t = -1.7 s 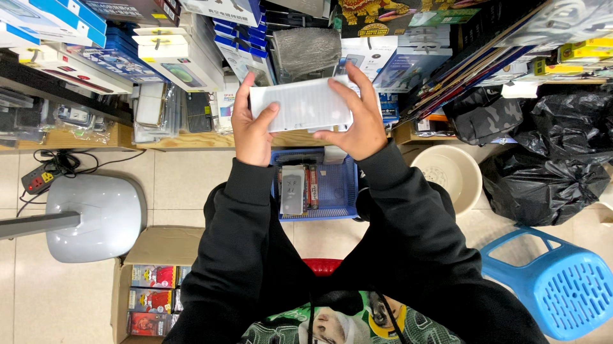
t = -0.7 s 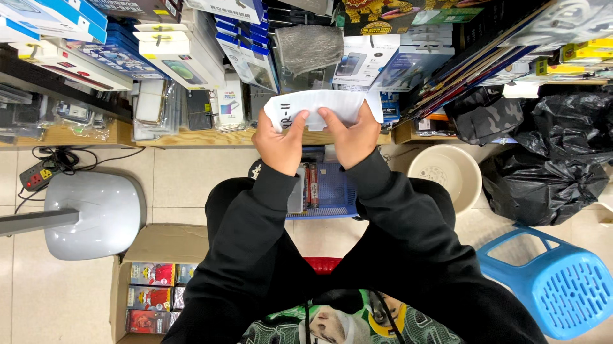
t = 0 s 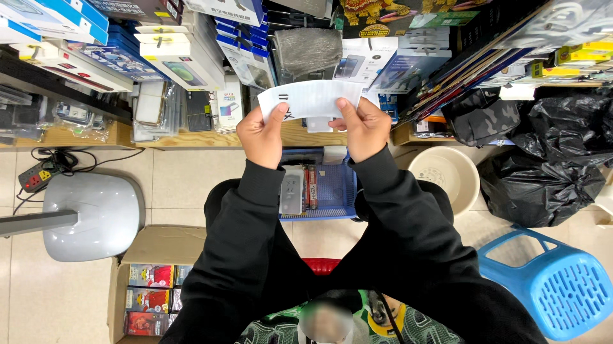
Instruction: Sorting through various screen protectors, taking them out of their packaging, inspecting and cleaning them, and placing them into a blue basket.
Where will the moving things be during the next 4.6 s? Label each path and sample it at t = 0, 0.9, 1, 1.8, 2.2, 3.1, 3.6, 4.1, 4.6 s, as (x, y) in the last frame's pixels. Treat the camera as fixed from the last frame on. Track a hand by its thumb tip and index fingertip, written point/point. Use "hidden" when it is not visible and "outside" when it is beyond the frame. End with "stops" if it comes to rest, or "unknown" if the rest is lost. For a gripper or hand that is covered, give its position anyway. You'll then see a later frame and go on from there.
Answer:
white sleeved screen protector marked XR-11: (310, 99) (314, 112) (317, 109) stops
white paper sleeve marked XR 11: (292, 189) (292, 189) (292, 189) (292, 189) (289, 185) (284, 175) (312, 128) (287, 120) (295, 131)
left hand: (285, 102)/(286, 111) (269, 109)/(267, 98) (269, 107)/(267, 96) (266, 105)/(267, 96) (372, 182)/(371, 177) (340, 163)/(333, 152) (309, 121)/(312, 115) (256, 94)/(305, 88) (264, 101)/(321, 110)
right hand: (345, 105)/(343, 104) (317, 133)/(312, 122) (323, 126)/(317, 115) (302, 180)/(311, 174) (294, 195)/(303, 187) (289, 173)/(291, 168) (325, 128)/(323, 123) (301, 145)/(300, 156) (301, 154)/(298, 154)

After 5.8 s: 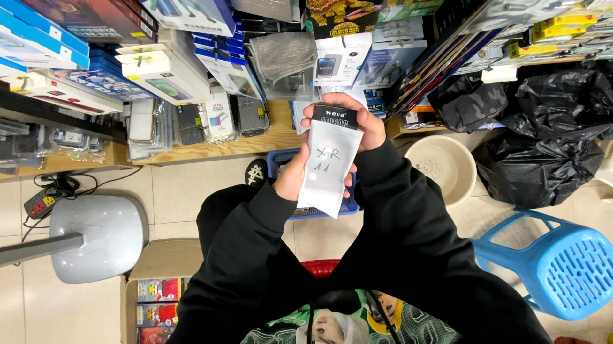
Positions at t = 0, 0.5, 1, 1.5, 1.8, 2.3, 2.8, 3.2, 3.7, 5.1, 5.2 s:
white paper sleeve marked XR 11: (329, 167) (335, 187) (316, 178) (307, 163) (293, 152) (255, 133) (298, 155) (298, 157) (301, 161) (284, 151) (290, 153)
black Weva tempered glass screen protector: (334, 118) (371, 103) (317, 156) (307, 149) (294, 143) (258, 126) (301, 148) (300, 148) (303, 154) (286, 142) (293, 145)
left hand: (303, 138)/(351, 157) (329, 176)/(360, 170) (294, 136)/(339, 144) (283, 137)/(317, 131) (268, 130)/(299, 117) (231, 116)/(271, 106) (280, 146)/(307, 135) (277, 136)/(305, 126) (280, 145)/(310, 134) (258, 126)/(293, 113) (268, 134)/(296, 121)
right hand: (363, 113)/(324, 97) (417, 63)/(386, 50) (340, 108)/(313, 105) (324, 139)/(311, 98) (304, 161)/(287, 122) (276, 206)/(253, 176) (310, 164)/(286, 126) (304, 176)/(283, 131) (310, 156)/(296, 111) (295, 179)/(272, 147) (307, 167)/(283, 130)

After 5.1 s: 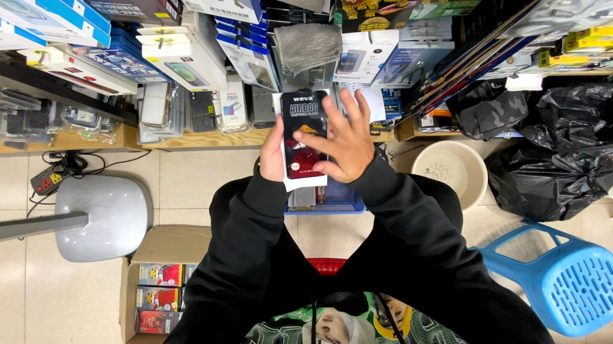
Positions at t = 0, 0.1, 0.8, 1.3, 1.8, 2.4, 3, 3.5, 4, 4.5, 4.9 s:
white paper sleeve marked XR 11: (303, 143) (308, 146) (311, 152) (307, 148) (285, 125) (274, 124) (284, 128) (274, 124) (283, 138) (303, 156) (293, 146)
black Weva tempered glass screen protector: (306, 135) (312, 139) (315, 141) (315, 142) (277, 118) (270, 111) (282, 114) (270, 113) (295, 121) (316, 136) (308, 136)
left hand: (279, 116)/(315, 105) (287, 125)/(317, 114) (293, 130)/(327, 120) (294, 117)/(310, 114) (260, 99)/(277, 99) (241, 101)/(273, 82) (253, 109)/(295, 91) (238, 99)/(274, 85) (276, 108)/(284, 91) (309, 140)/(305, 89) (295, 123)/(299, 91)
right hand: (314, 173)/(292, 139) (327, 162)/(306, 122) (331, 144)/(326, 96) (336, 153)/(331, 100) (313, 202)/(292, 158) (318, 198)/(297, 159) (303, 198)/(284, 165) (318, 185)/(304, 147) (308, 194)/(289, 160) (331, 174)/(305, 142) (319, 194)/(296, 159)

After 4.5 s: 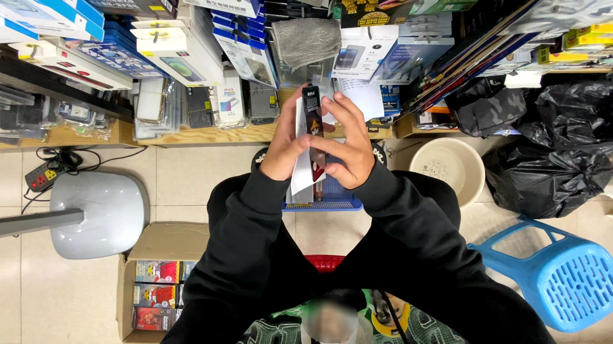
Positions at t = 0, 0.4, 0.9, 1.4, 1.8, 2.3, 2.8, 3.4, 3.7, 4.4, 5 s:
white paper sleeve marked XR 11: (301, 153) (291, 143) (298, 152) (317, 148) (310, 135) (299, 139) (304, 141) (305, 142) (303, 138) (311, 148) (313, 155)
black Weva tempered glass screen protector: (314, 133) (306, 133) (312, 136) (326, 132) (334, 137) (352, 126) (348, 128) (345, 127) (337, 128) (321, 136) (320, 148)
left hand: (307, 137)/(303, 85) (293, 120)/(297, 87) (291, 118)/(300, 85) (338, 155)/(319, 94) (324, 136)/(316, 95) (293, 117)/(304, 90) (291, 118)/(311, 94) (291, 112)/(314, 99) (285, 117)/(300, 104) (305, 130)/(328, 116) (297, 127)/(335, 122)
right hand: (329, 172)/(303, 139) (317, 192)/(294, 156) (331, 175)/(300, 144) (336, 146)/(328, 99) (348, 126)/(329, 97) (389, 96)/(332, 92) (383, 101)/(334, 87) (377, 96)/(334, 83) (362, 106)/(333, 83) (344, 116)/(338, 94) (348, 130)/(345, 95)

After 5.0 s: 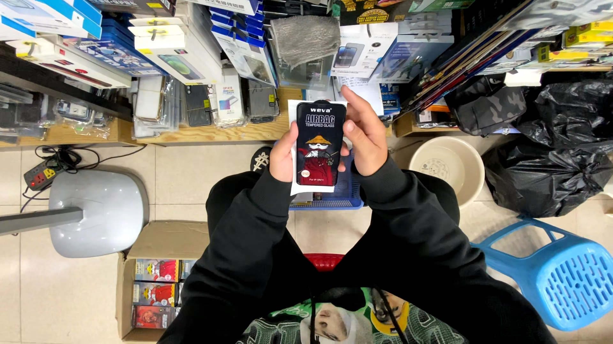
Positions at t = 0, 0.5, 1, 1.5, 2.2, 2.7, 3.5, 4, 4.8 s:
white paper sleeve marked XR 11: (312, 151) (312, 147) (314, 146) (314, 147) (313, 146) (298, 140) (276, 130) (312, 168) (269, 119)
black Weva tempered glass screen protector: (319, 143) (320, 141) (320, 140) (319, 139) (320, 139) (304, 132) (280, 120) (318, 155) (281, 111)
gray cleaning cloth: (306, 39) (306, 39) (306, 39) (306, 39) (306, 39) (306, 39) (325, 59) (325, 105) (298, 170)
left hand: (296, 122)/(334, 117) (296, 120)/(333, 113) (296, 121)/(334, 115) (296, 119)/(331, 115) (295, 120)/(330, 113) (277, 115)/(315, 107) (250, 106)/(293, 93) (300, 126)/(314, 115) (255, 98)/(293, 88)
right hand: (348, 125)/(344, 90) (346, 121)/(336, 120) (345, 117)/(342, 126) (344, 113)/(343, 128) (346, 116)/(347, 134) (344, 91)/(327, 101) (344, 59)/(348, 55) (315, 115)/(310, 109) (300, 190)/(287, 183)

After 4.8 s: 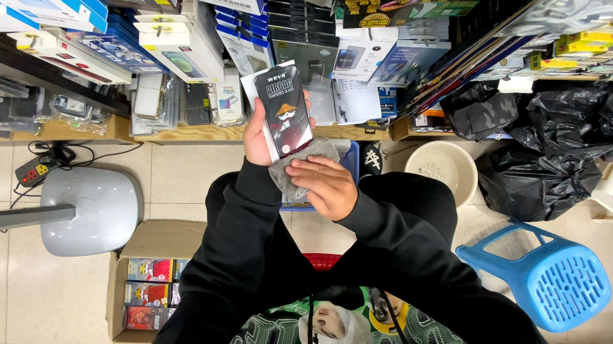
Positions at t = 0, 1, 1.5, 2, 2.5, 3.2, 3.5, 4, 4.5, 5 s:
white paper sleeve marked XR 11: (273, 118) (288, 123) (258, 113) (270, 119) (280, 125) (284, 127) (286, 129) (268, 123) (280, 129) (303, 138)
black Weva tempered glass screen protector: (284, 110) (302, 111) (270, 106) (277, 113) (287, 120) (291, 121) (291, 124) (272, 114) (285, 123) (310, 133)
gray cleaning cloth: (302, 167) (311, 134) (294, 157) (350, 124) (351, 117) (348, 104) (345, 106) (308, 31) (307, 35) (306, 37)
left hand: (259, 97)/(297, 88) (279, 117)/(310, 105) (244, 95)/(279, 78) (248, 96)/(287, 84) (262, 99)/(303, 90) (264, 98)/(308, 96) (267, 99)/(308, 98) (242, 97)/(286, 85) (256, 103)/(304, 98) (287, 109)/(326, 111)
right hand: (304, 187)/(290, 180) (300, 160)/(288, 147) (293, 188)/(276, 176) (372, 108)/(365, 108) (374, 102)/(382, 103) (368, 94)/(378, 98) (365, 93)/(365, 92) (324, 41)/(324, 34) (326, 40)/(340, 45) (351, 106)/(335, 90)

